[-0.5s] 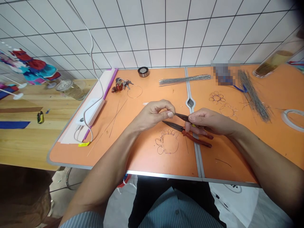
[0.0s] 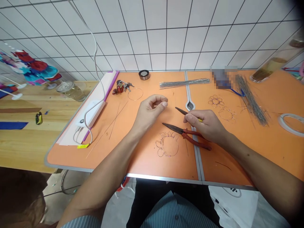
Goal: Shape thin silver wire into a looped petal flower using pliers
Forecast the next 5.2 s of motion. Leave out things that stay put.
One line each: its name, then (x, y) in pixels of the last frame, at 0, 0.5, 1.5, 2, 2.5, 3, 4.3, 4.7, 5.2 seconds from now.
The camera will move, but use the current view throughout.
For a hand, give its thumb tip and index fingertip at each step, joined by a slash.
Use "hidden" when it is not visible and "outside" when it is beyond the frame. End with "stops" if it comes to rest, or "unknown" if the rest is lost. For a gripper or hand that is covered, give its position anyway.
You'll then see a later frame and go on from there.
yellow-handled needle-nose pliers: (187, 115) (188, 115) (186, 117) (185, 116) (186, 117) (185, 118) (187, 113) (188, 114) (192, 109)
short thin silver wire: (168, 103) (176, 106) (175, 109) (175, 106) (174, 108) (173, 105) (174, 108) (175, 107) (179, 112)
left hand: (171, 103)/(169, 102) (179, 111)/(179, 111) (178, 111)/(176, 112) (177, 108)/(179, 104) (178, 109)/(177, 113) (175, 106)/(172, 109) (171, 111)/(175, 111) (171, 110)/(176, 112) (173, 114)/(177, 117)
right hand: (185, 115)/(187, 126) (186, 116)/(187, 122) (183, 117)/(189, 126) (184, 112)/(187, 129) (185, 114)/(188, 130) (184, 112)/(180, 126) (184, 114)/(182, 119) (184, 114)/(182, 120) (183, 113)/(185, 116)

